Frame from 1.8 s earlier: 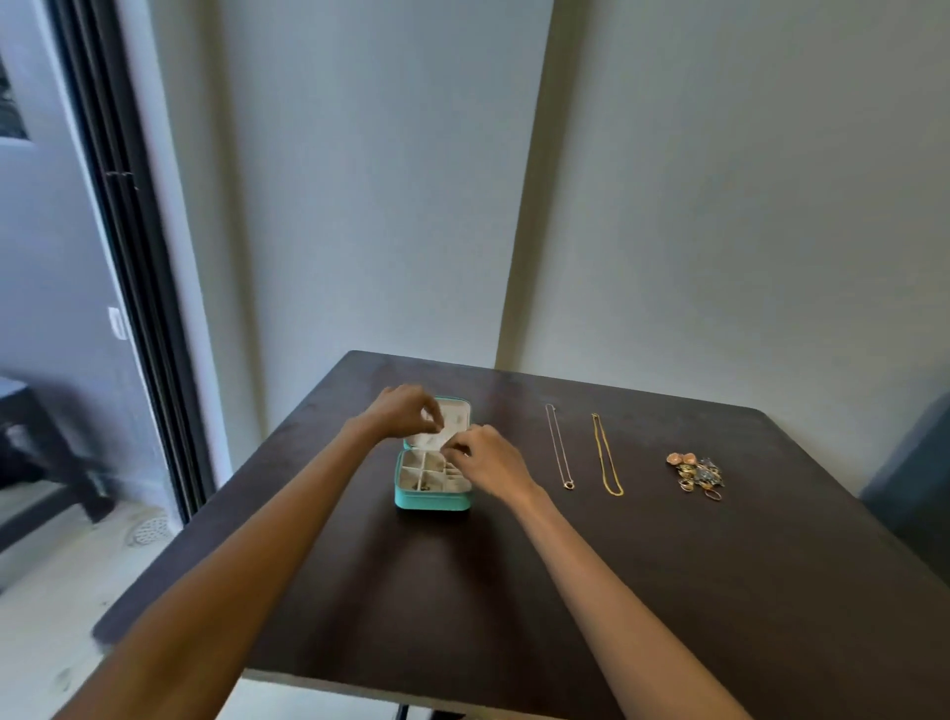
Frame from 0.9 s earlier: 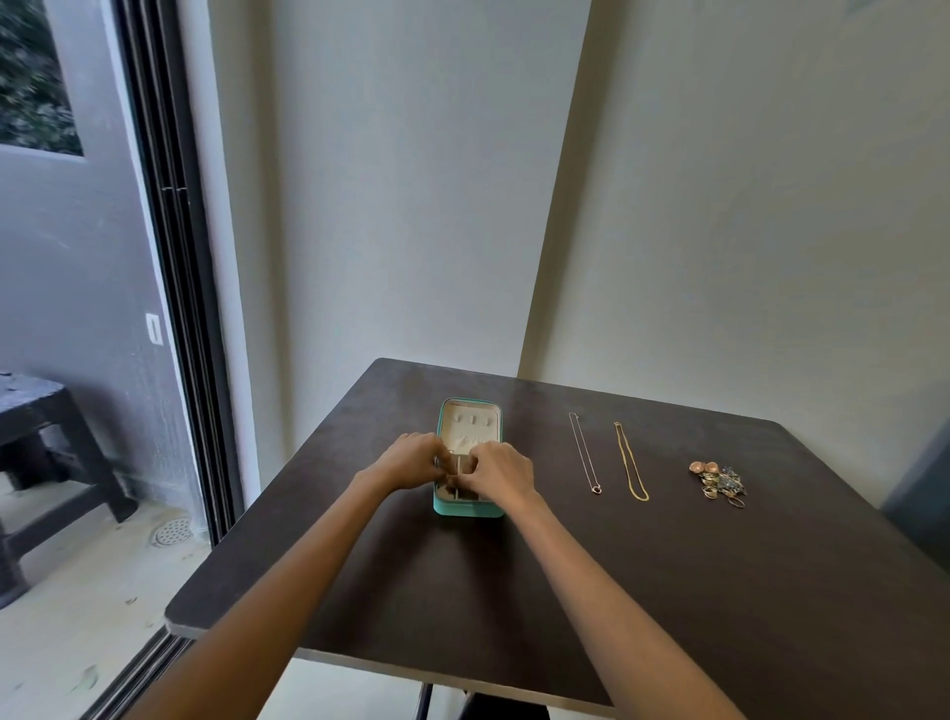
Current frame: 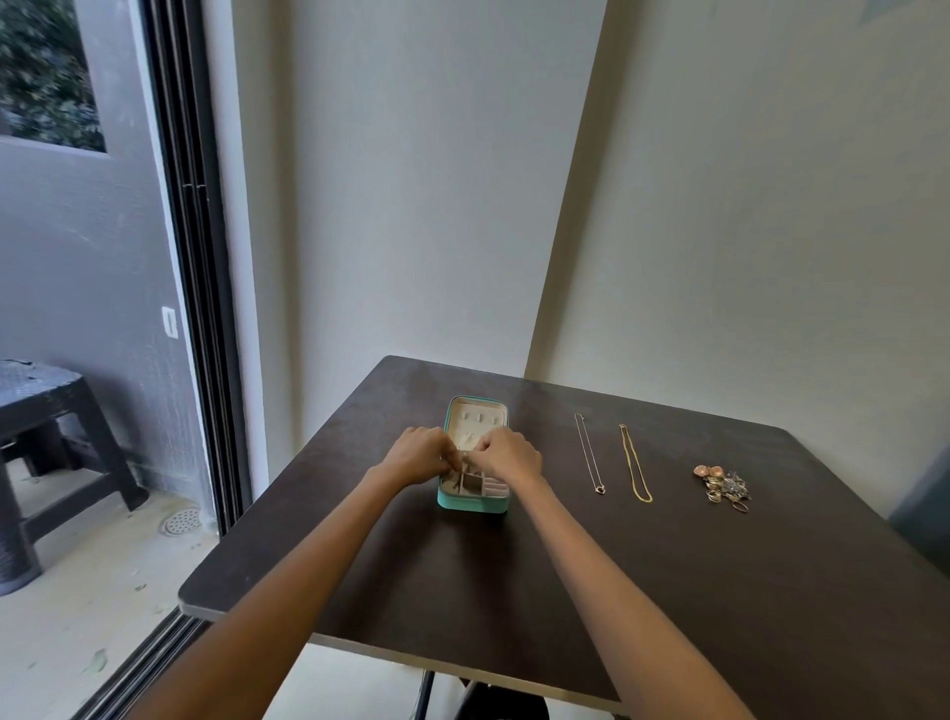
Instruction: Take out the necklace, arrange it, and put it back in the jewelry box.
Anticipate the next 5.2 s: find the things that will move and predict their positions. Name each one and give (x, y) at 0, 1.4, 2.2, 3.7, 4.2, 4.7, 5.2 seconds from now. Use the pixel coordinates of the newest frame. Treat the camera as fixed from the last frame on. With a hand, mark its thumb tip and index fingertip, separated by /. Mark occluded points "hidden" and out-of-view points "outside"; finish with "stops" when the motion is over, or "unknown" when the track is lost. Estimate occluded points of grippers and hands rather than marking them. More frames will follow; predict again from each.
thin necklace with dark pendant: (463, 466) (549, 389) (574, 382) (544, 447) (540, 455) (543, 455) (559, 460)
left hand: (450, 467)/(461, 467) (533, 343)/(536, 349) (562, 321)/(567, 331) (563, 409)/(569, 413) (559, 422)/(564, 417) (552, 421)/(554, 419) (555, 420)/(552, 420)
right hand: (466, 453)/(477, 459) (597, 330)/(601, 349) (584, 379)/(601, 408) (542, 497)/(555, 488) (560, 487)/(555, 461) (559, 487)/(564, 463) (556, 503)/(558, 476)

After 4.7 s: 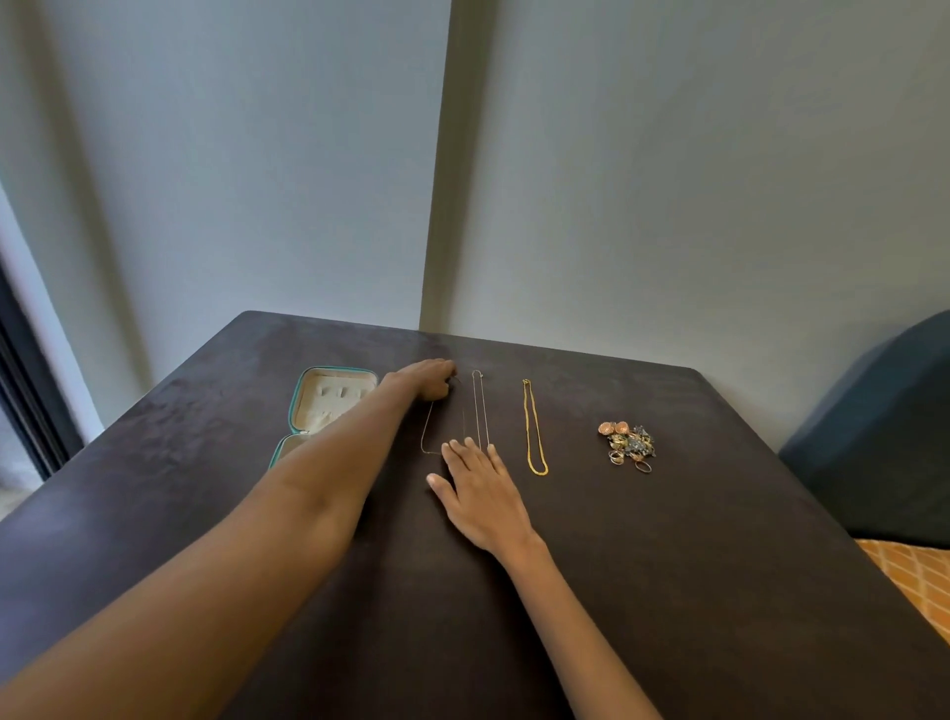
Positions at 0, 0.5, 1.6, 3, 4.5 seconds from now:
thin necklace with dark pendant: (433, 423) (451, 429) (442, 423) (441, 423) (444, 407)
left hand: (442, 384)/(447, 380) (446, 382)/(446, 381) (437, 376)/(444, 372) (451, 384)/(447, 371) (513, 354)/(522, 352)
right hand: (432, 473)/(445, 438) (421, 498)/(436, 456) (422, 490)/(441, 446) (403, 498)/(421, 454) (544, 377)/(540, 386)

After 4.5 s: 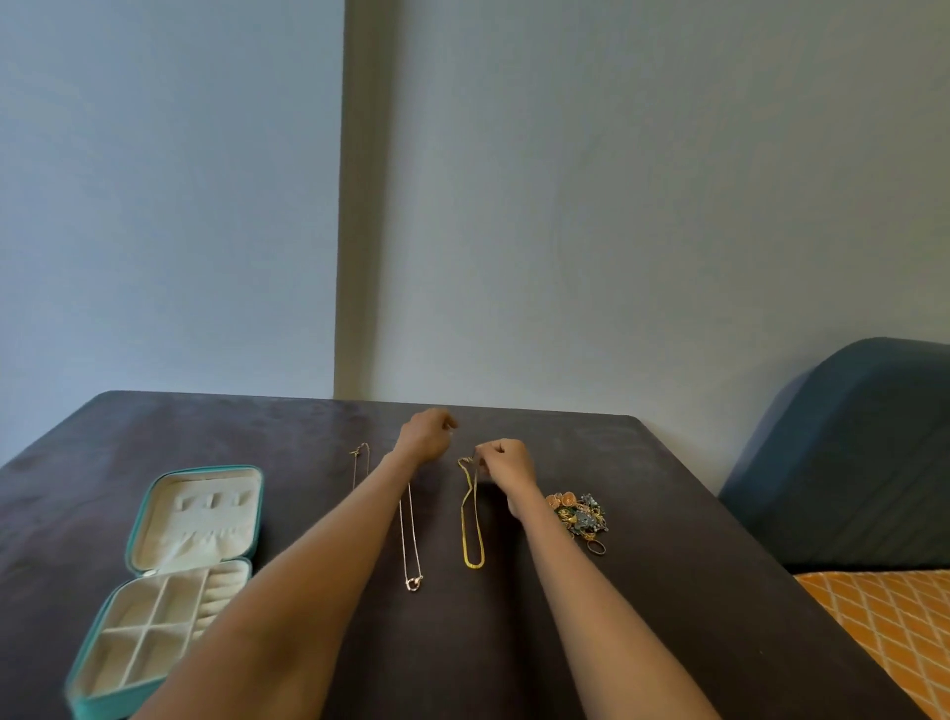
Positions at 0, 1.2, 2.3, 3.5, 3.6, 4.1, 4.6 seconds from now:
thick gold chain necklace: (472, 512) (390, 534) (330, 472) (366, 523) (361, 535) (359, 540) (351, 542)
left hand: (443, 428)/(454, 424) (339, 360)/(358, 361) (329, 417)/(334, 430) (385, 471)/(398, 507) (386, 474)/(400, 511) (390, 496)/(400, 514) (383, 501)/(392, 513)
right hand: (479, 453)/(475, 464) (402, 459)/(404, 474) (373, 488)/(363, 504) (386, 486)/(390, 483) (377, 491)/(374, 494) (375, 511)/(388, 490) (377, 501)/(403, 478)

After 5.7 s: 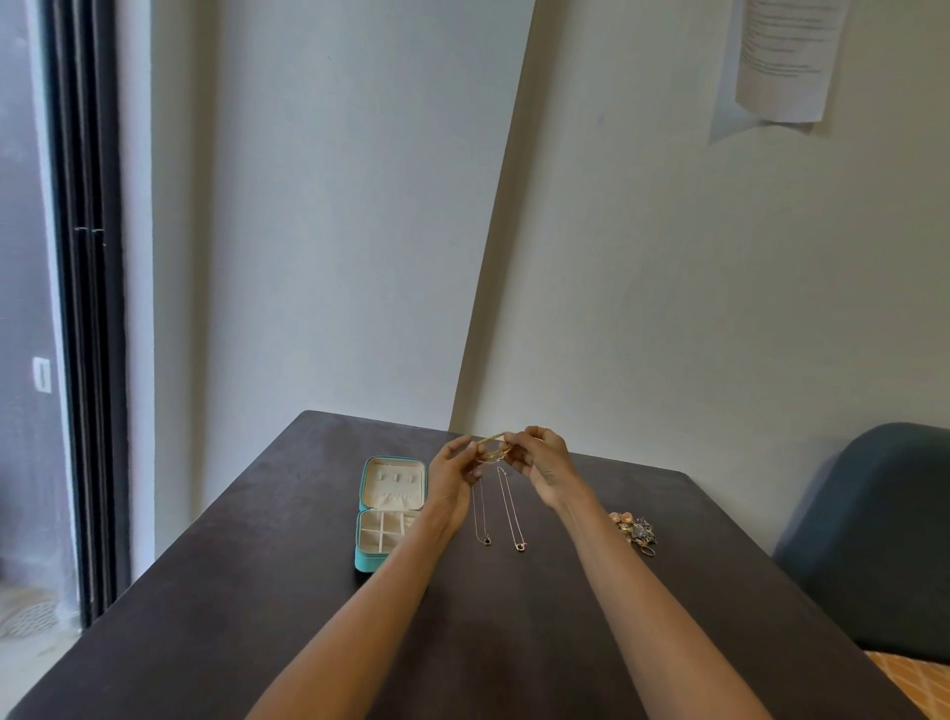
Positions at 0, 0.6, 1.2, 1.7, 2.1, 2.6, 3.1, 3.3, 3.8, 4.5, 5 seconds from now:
thick gold chain necklace: (493, 448) (501, 445) (446, 462) (384, 478) (376, 486) (377, 481) (378, 474) (376, 476) (373, 477) (383, 487) (383, 487)
left hand: (478, 448)/(474, 441) (470, 429)/(488, 435) (391, 448)/(394, 436) (372, 470)/(359, 470) (366, 471)/(362, 465) (367, 474)/(373, 462) stops
right hand: (507, 442)/(524, 434) (507, 432)/(512, 431) (450, 453)/(460, 438) (389, 470)/(400, 458) (382, 477)/(381, 469) (388, 462)/(381, 463) (385, 462)/(381, 461) (382, 467)/(378, 462) (393, 470)/(386, 455) (406, 528)/(385, 504) (407, 540)/(385, 520)

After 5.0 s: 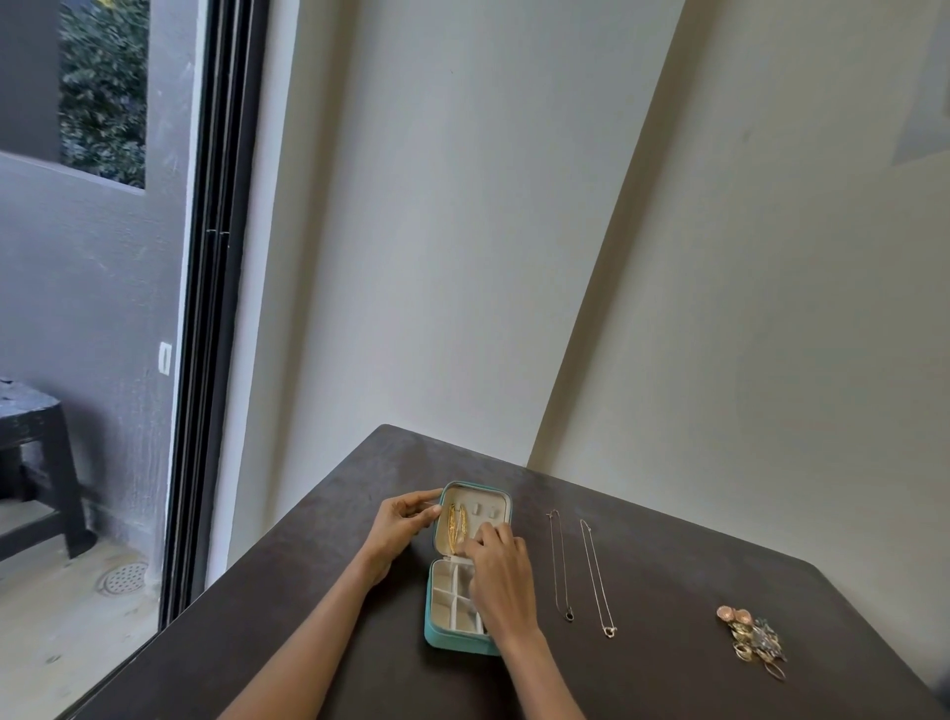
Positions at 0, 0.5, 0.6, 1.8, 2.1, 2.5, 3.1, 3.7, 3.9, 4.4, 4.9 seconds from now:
thin necklace with light ring pendant: (597, 578) (597, 578) (597, 578) (597, 578) (597, 578) (602, 582) (687, 519) (647, 536) (660, 572) (646, 547) (607, 516)
left hand: (439, 511)/(446, 493) (441, 507)/(449, 498) (436, 504)/(447, 500) (581, 496)/(583, 510) (582, 495)/(583, 507) (585, 498)/(592, 500) (640, 451)/(642, 482) (612, 457)/(622, 462) (621, 472)/(633, 483) (621, 464)/(634, 475) (580, 478)/(593, 483)
right hand: (476, 595)/(456, 567) (479, 575)/(461, 546) (497, 557)/(485, 524) (615, 556)/(601, 550) (594, 529)/(599, 532) (599, 512)/(596, 525) (681, 468)/(688, 477) (626, 478)/(621, 496) (640, 459)/(637, 480) (639, 475)/(634, 499) (594, 511)/(588, 523)

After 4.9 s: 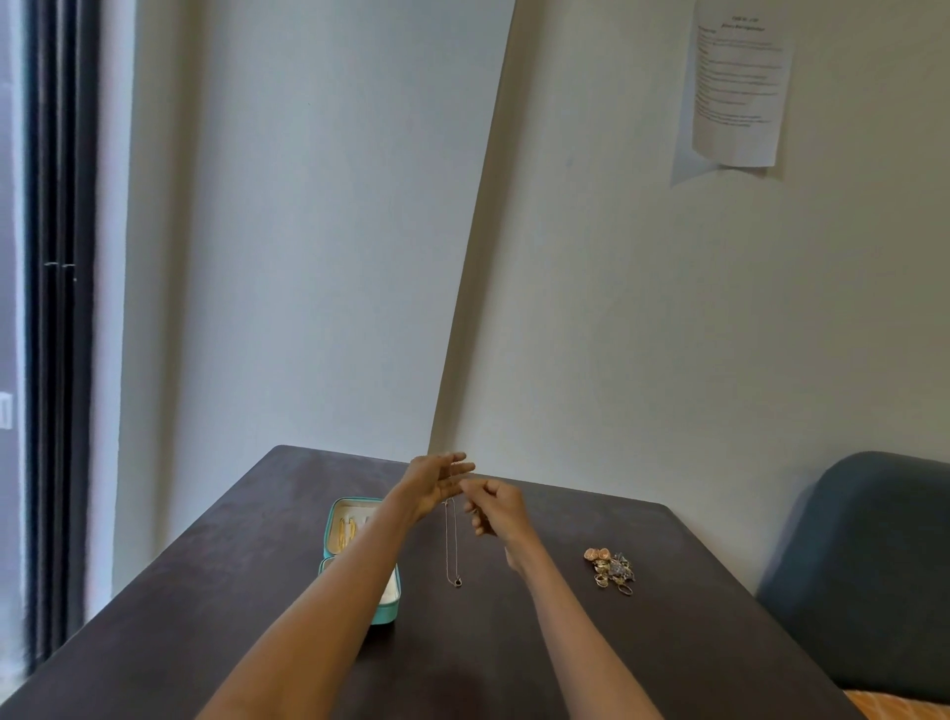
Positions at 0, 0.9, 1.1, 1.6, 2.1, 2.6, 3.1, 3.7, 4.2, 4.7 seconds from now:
thin necklace with light ring pendant: (465, 484) (490, 515) (486, 501) (468, 486) (464, 480) (469, 481) (454, 475) (407, 500) (371, 527) (369, 526)
left hand: (456, 460)/(467, 464) (478, 473)/(508, 505) (453, 459)/(497, 485) (424, 449)/(470, 471) (424, 447)/(468, 462) (447, 475)/(470, 479) (457, 480)/(457, 470) (407, 488)/(407, 483) (337, 507)/(322, 505) (340, 510)/(341, 505)
right hand: (464, 485)/(460, 496) (502, 481)/(485, 501) (504, 494)/(488, 504) (477, 505)/(477, 499) (471, 492)/(471, 489) (476, 470)/(472, 478) (459, 472)/(458, 479) (412, 485)/(411, 490) (377, 515)/(374, 522) (371, 512)/(370, 521)

